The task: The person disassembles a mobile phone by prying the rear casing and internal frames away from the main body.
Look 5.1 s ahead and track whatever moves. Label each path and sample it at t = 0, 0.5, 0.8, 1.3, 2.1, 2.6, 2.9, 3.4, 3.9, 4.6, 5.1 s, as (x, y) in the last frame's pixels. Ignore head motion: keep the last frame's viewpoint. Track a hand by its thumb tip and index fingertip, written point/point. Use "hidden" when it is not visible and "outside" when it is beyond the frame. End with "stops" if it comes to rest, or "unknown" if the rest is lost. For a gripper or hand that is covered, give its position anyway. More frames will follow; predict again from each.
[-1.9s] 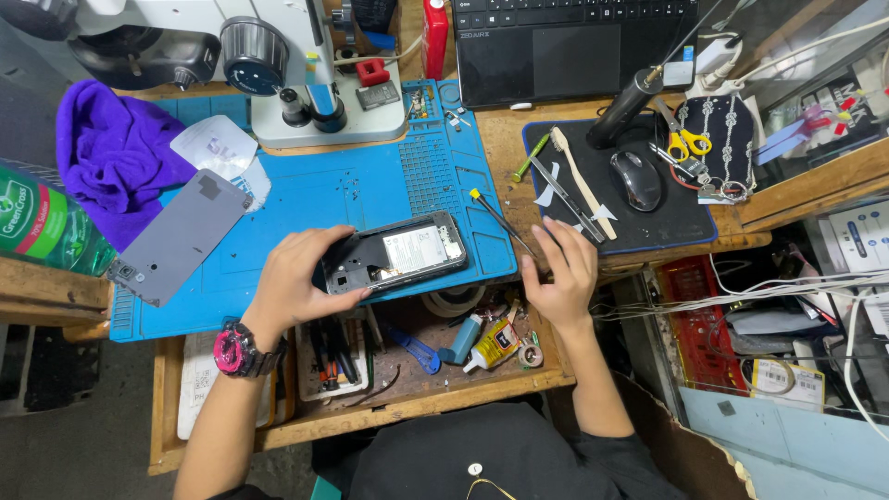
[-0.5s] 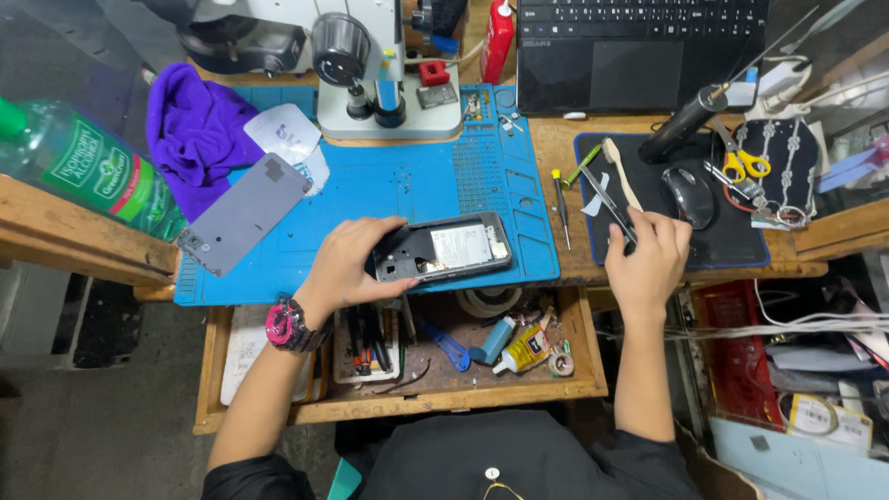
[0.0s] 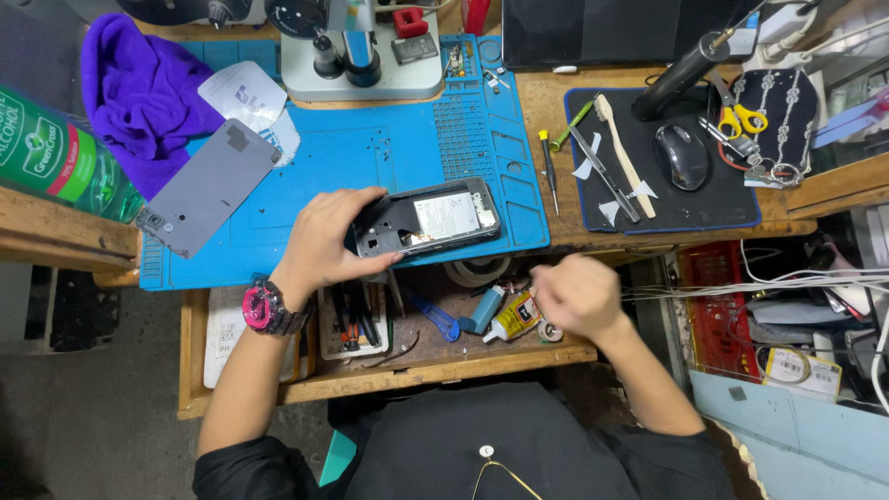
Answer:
phone rear housing frame: (425, 219) (420, 221) (416, 221) stops
phone main body with battery: (435, 219) (427, 221) (422, 221) (418, 223) (420, 228) stops
small thin pry pick: hidden hidden hidden hidden hidden hidden hidden hidden (410, 316) (404, 259) (402, 256)
right hand: (542, 273)/(542, 273) (467, 294)/(447, 256) (461, 280)/(434, 259) (418, 296)/(388, 290) (429, 294)/(399, 293) (416, 294)/(401, 290) (418, 325)/(403, 320) (424, 327)/(406, 326) (426, 352)/(421, 335) (427, 264)/(415, 262) (426, 265)/(413, 262)

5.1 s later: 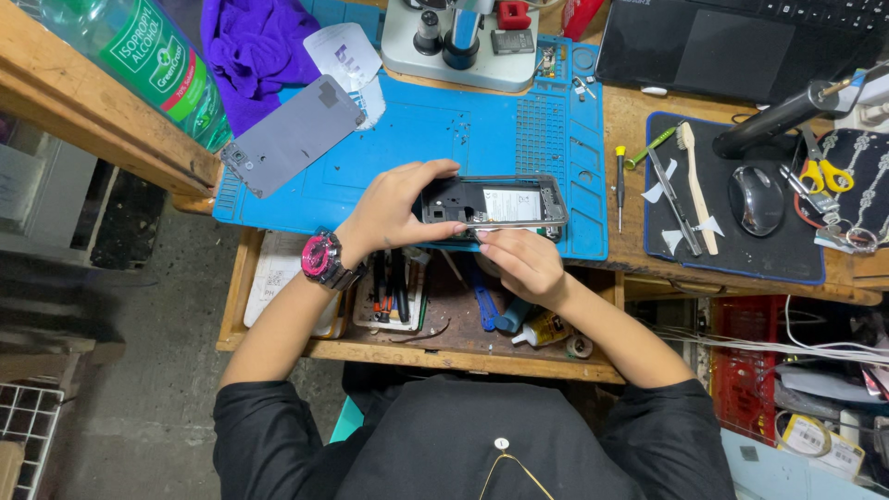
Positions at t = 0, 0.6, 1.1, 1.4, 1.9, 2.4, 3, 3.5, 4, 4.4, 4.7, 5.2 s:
phone rear housing frame: (490, 204) (489, 203) (489, 205) (489, 205) (489, 203) (492, 201) (493, 188) (478, 153) (416, 124) (362, 114) (337, 100) (327, 93)
small thin pry pick: (474, 233) (475, 238) (475, 236) (476, 236) (473, 238) (471, 259) hidden hidden hidden hidden hidden hidden
left hand: (460, 230)/(454, 167) (460, 228)/(454, 165) (460, 229)/(455, 164) (460, 229)/(455, 164) (460, 229)/(453, 163) (459, 228)/(454, 164) (444, 208)/(446, 157) (420, 135)/(442, 161) (319, 82)/(380, 119) (295, 169)/(259, 131) (294, 189)/(269, 162) (294, 193)/(277, 173)
right hand: (494, 247)/(485, 241) (481, 253)/(486, 253) (483, 255)/(485, 253) (485, 254)/(484, 250) (481, 252)/(483, 253) (483, 275)/(482, 272) (454, 328)/(441, 319) (517, 219)/(526, 202) (461, 161)/(449, 67) (417, 135)/(364, 37) (395, 126)/(344, 36) (377, 120)/(340, 44)

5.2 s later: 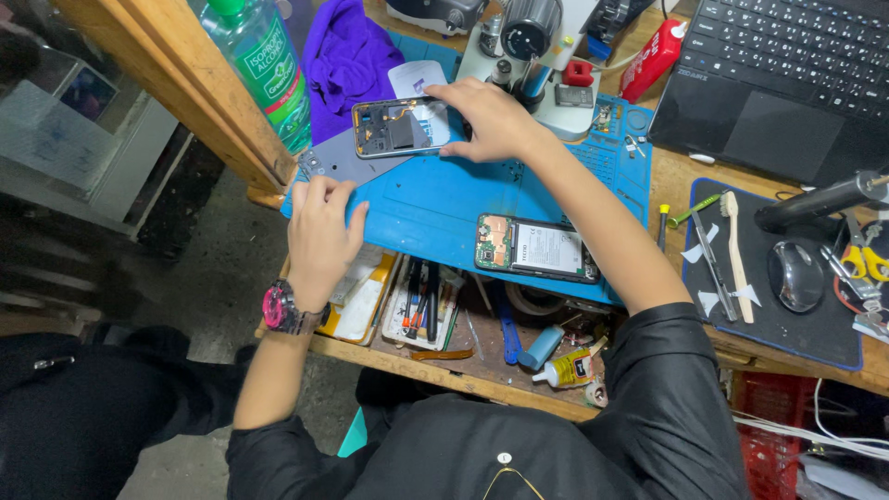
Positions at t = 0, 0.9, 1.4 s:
left hand: (364, 207)/(354, 187) (373, 169)/(370, 162) (354, 210)/(351, 206)
right hand: (447, 156)/(429, 89) (440, 168)/(436, 156) (441, 153)/(445, 146)

